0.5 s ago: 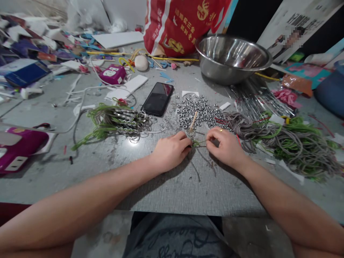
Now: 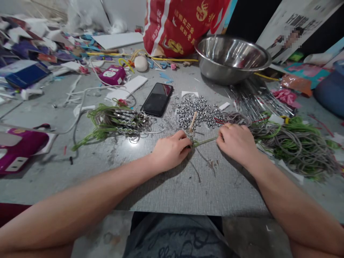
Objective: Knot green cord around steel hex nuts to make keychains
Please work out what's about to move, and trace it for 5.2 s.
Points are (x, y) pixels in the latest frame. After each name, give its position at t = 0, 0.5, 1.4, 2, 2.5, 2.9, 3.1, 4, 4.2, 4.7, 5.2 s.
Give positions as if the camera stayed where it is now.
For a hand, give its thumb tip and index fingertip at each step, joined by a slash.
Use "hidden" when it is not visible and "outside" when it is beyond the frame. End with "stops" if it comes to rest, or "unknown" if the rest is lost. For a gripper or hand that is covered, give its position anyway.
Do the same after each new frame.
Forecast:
left hand: (188, 149)/(189, 146) (186, 162)/(181, 153) (177, 146)/(182, 145) (190, 153)/(189, 148) (190, 150)/(189, 147) (189, 150)/(188, 149) (189, 150)/(190, 149) (189, 147)/(188, 148) (189, 147)/(188, 148) (188, 148)/(189, 147) (194, 161)/(197, 156)
right hand: (222, 134)/(222, 138) (196, 148)/(197, 146) (195, 150)/(196, 147) (198, 152)/(195, 150) (202, 162)/(204, 165) (197, 143)/(198, 146) (194, 145)/(193, 148) (194, 145)/(194, 148) (194, 144)/(194, 147) (195, 157)/(192, 136) (195, 159)/(192, 136)

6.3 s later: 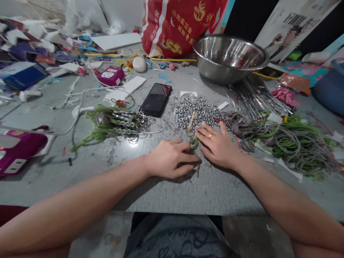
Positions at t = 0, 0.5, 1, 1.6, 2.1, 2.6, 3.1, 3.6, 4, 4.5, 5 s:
left hand: (193, 166)/(198, 161) (186, 154)/(189, 157) (189, 151)/(190, 154) (188, 143)/(189, 147) (188, 153)/(189, 149) (186, 147)/(189, 149) (179, 148)/(187, 150) (176, 158)/(184, 145) (182, 166)/(182, 145) (187, 154)/(180, 132) (189, 155)/(187, 132)
right hand: (201, 145)/(193, 136) (190, 173)/(193, 171) (193, 150)/(195, 154) (190, 152)/(191, 149) (192, 152)/(194, 150) (195, 151)/(194, 152) (194, 157)/(196, 161) (195, 162)/(191, 158) (196, 164)/(192, 154) (197, 184)/(192, 177) (194, 153)/(188, 138)

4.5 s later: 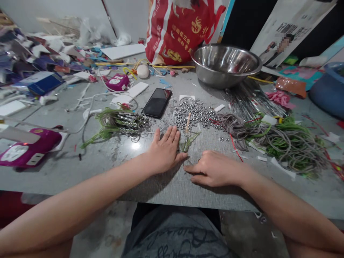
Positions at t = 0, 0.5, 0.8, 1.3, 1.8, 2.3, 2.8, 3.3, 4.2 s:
left hand: (185, 153)/(179, 133) (186, 154)/(185, 132) (187, 154)/(185, 136) (189, 160)/(183, 135) (180, 157)/(165, 131) (180, 141)/(184, 136) (179, 145)/(183, 147) (180, 144)/(179, 146) (180, 145)/(183, 143)
right hand: (193, 180)/(189, 174) (190, 151)/(185, 137) (190, 152)/(188, 137) (186, 152)/(194, 134) (196, 156)/(210, 134) (190, 153)/(185, 140) (189, 155)/(186, 142) (185, 161)/(189, 140) (188, 161)/(187, 144)

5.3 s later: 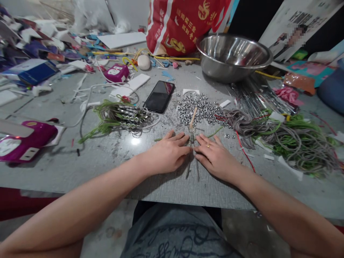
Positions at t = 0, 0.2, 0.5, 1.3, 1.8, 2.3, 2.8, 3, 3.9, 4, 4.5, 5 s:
steel hex nut: (233, 136) (233, 136) (233, 136) (232, 136) (231, 137) (194, 146) (192, 145) (193, 145) (192, 144) (192, 144) hidden hidden
left hand: (184, 155)/(191, 151) (181, 159)/(192, 156) (177, 162)/(191, 160) (182, 148)/(189, 144) (183, 146)/(189, 143) (184, 153)/(193, 151) (185, 152)/(190, 150) (185, 151)/(189, 150) (184, 150)/(190, 148) (184, 150)/(190, 148) (181, 137)/(183, 138) (173, 133)/(175, 133)
right hand: (196, 155)/(193, 152) (196, 157)/(195, 156) (196, 162)/(198, 165) (233, 137)/(232, 138) (235, 138)/(235, 142) (196, 152)/(191, 143) (193, 150)/(190, 141) (194, 148)/(190, 140) (194, 147)/(189, 139) (194, 147)/(189, 139) (219, 131)/(214, 128) (222, 136)/(224, 141)

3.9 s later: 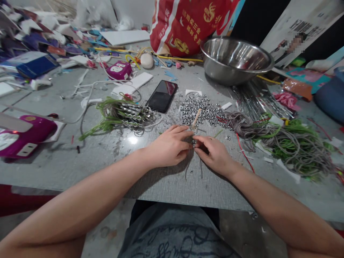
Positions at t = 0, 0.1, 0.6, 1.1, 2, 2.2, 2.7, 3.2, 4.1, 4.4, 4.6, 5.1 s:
green and grey cord keychain: (193, 142) (193, 142) (193, 139) (193, 139) (198, 140) (200, 140) (199, 141) (198, 141) (195, 142) stops
left hand: (186, 151)/(192, 148) (186, 150)/(191, 148) (183, 138)/(185, 138) (175, 133)/(177, 133) (202, 149)/(193, 151) (198, 147)/(192, 152) (201, 145)/(192, 151) (198, 142)/(193, 148) (188, 147)/(188, 148) stops
right hand: (196, 148)/(191, 140) (196, 148)/(191, 140) (220, 133)/(216, 130) (224, 138)/(224, 143) (201, 144)/(203, 148) (206, 142)/(203, 140) (201, 146)/(197, 150) (200, 146)/(196, 149) (200, 146)/(198, 148) (198, 146)/(197, 147) stops

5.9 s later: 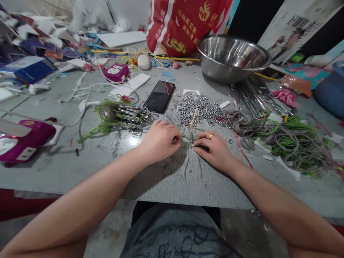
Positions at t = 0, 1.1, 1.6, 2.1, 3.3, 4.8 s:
left hand: (177, 140)/(176, 144) (187, 149)/(187, 150) (187, 146)/(186, 148) (162, 131)/(163, 132) (193, 135)/(188, 141) (192, 145)/(193, 149)

